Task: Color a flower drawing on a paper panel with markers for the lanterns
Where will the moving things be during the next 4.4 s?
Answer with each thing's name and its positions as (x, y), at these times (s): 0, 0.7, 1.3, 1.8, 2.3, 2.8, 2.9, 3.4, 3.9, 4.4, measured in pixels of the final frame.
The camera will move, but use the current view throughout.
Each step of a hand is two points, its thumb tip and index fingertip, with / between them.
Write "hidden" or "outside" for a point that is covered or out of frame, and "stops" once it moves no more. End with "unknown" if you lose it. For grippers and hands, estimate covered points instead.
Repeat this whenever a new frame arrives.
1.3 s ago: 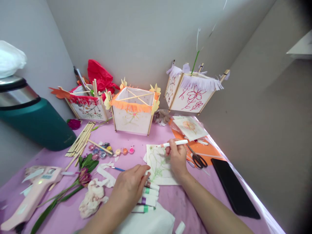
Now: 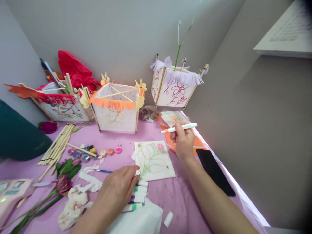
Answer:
white marker with orange band: (179, 128) (155, 142) (153, 143) (154, 142) (153, 143) (153, 143) (153, 143) (154, 142) (155, 147) (146, 153)
white marker cap: (137, 172) (138, 173) (138, 173) (138, 172) (139, 173) (138, 173) (139, 173) (139, 172) (128, 163) (130, 165)
left hand: (137, 176)/(140, 172) (136, 176)/(139, 174) (136, 176)/(139, 174) (136, 176)/(139, 175) (136, 176)/(139, 174) (136, 176)/(139, 175) (136, 176)/(139, 174) (136, 176)/(139, 175) (130, 165)/(134, 163) (130, 168)/(135, 168)
right hand: (177, 124)/(176, 130) (150, 140)/(149, 144) (148, 142)/(147, 146) (150, 141)/(149, 145) (148, 142)/(148, 146) (148, 142)/(148, 145) (149, 141)/(148, 145) (150, 139)/(150, 144) (152, 143)/(151, 149) (140, 151)/(141, 156)

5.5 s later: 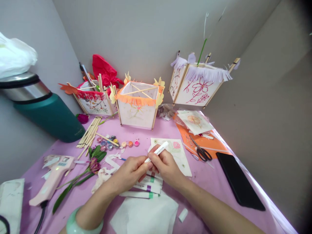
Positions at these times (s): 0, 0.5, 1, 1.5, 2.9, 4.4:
white marker with orange band: (157, 151) (124, 129) (137, 136) (167, 173) stops
white marker with green band: (137, 194) (130, 201) (168, 158) (174, 135) (167, 141) (168, 141)
left hand: (153, 163)/(149, 174) (128, 139)/(131, 146) (139, 146)/(136, 155) (156, 172)/(156, 174) stops
right hand: (151, 151)/(152, 155) (141, 205)/(139, 204) (154, 165)/(155, 171) (171, 132)/(167, 135) (161, 139)/(162, 144) (161, 139)/(162, 144)

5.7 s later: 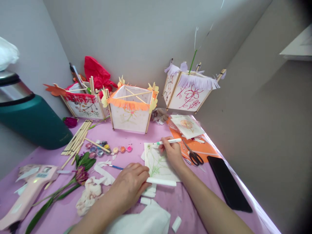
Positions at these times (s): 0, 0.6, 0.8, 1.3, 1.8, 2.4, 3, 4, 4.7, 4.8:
white marker with orange band: (160, 181) (161, 184) (161, 184) (161, 188) stops
white marker with green band: (168, 142) (194, 164) (195, 167) (193, 167) (195, 165) (194, 166) stops
right hand: (163, 138)/(162, 143) (185, 160)/(188, 168) (186, 163)/(189, 170) (184, 163)/(187, 172) (185, 161)/(187, 170) (185, 162)/(188, 171) (184, 163)/(186, 171) stops

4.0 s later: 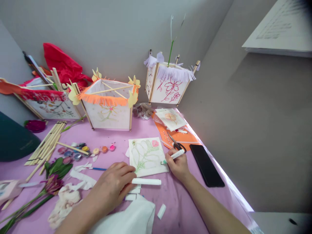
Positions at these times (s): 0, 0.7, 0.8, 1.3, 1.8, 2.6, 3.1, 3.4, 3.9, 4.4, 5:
white marker with orange band: (146, 181) (146, 181) (146, 181) (146, 181) (146, 181) (146, 181) (146, 181) (146, 181) (134, 154) (137, 158) (141, 163)
white marker with green band: (175, 156) (174, 156) (174, 157) (175, 155) (173, 156) (175, 155) (173, 156) (178, 153) (178, 151) (175, 154) (176, 160)
left hand: (134, 181)/(139, 179) (134, 181)/(138, 179) (134, 181)/(138, 179) (134, 181)/(139, 179) (134, 181)/(138, 179) (134, 181)/(138, 179) (134, 181)/(139, 178) (134, 181)/(139, 179) (127, 166)/(129, 167) (126, 169)/(131, 163) (131, 173)/(136, 166)
right hand: (167, 154)/(169, 161) (167, 154)/(169, 162) (166, 155)/(168, 162) (168, 153)/(170, 161) (166, 155)/(169, 162) (167, 153)/(170, 160) (166, 156)/(169, 163) (172, 149)/(173, 156) (172, 148)/(169, 144) (169, 150)/(167, 146) (164, 155)/(162, 158)

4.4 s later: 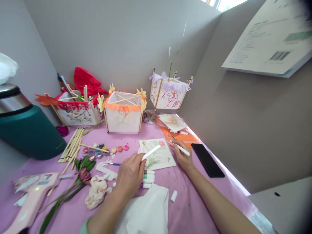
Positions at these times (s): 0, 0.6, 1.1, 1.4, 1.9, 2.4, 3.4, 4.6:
white marker with orange band: (151, 152) (154, 155) (155, 153) (166, 152) (142, 143) (189, 207) (145, 152) (206, 146)
white marker with green band: (180, 149) (182, 152) (158, 155) (161, 154) (173, 148) (183, 147) (175, 158) (199, 142)
white marker cap: (174, 196) (174, 196) (174, 196) (174, 196) (174, 196) (167, 184) (154, 162) hidden
left hand: (143, 160)/(146, 157) (148, 162)/(150, 159) (154, 163)/(152, 169) (148, 159)/(151, 159) (141, 155)/(141, 156) (179, 207)/(177, 203) (157, 166)/(152, 165) (136, 156)/(136, 153)
right hand: (175, 146)/(173, 143) (173, 148)/(170, 151) (153, 159)/(149, 160) (162, 146)/(162, 154) (166, 148)/(161, 149) (177, 144)/(174, 149) (168, 157)/(166, 161) (197, 143)/(192, 142)

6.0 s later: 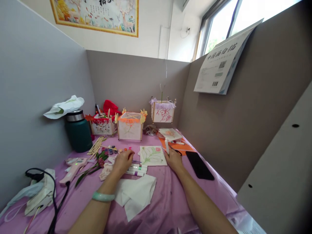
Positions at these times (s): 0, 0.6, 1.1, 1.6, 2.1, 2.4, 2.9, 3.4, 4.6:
bunch of markers with a blue paintbrush: (136, 170) (135, 168) (136, 166) (132, 146) (125, 161) (128, 161) (123, 160) stops
left hand: (132, 153)/(135, 153) (129, 173)/(136, 160) (129, 167)/(135, 164) (133, 152)/(133, 152) (132, 147)/(131, 147) (138, 158)/(137, 157) (135, 151)/(134, 149) (135, 152)/(135, 150) (135, 150)/(133, 148)

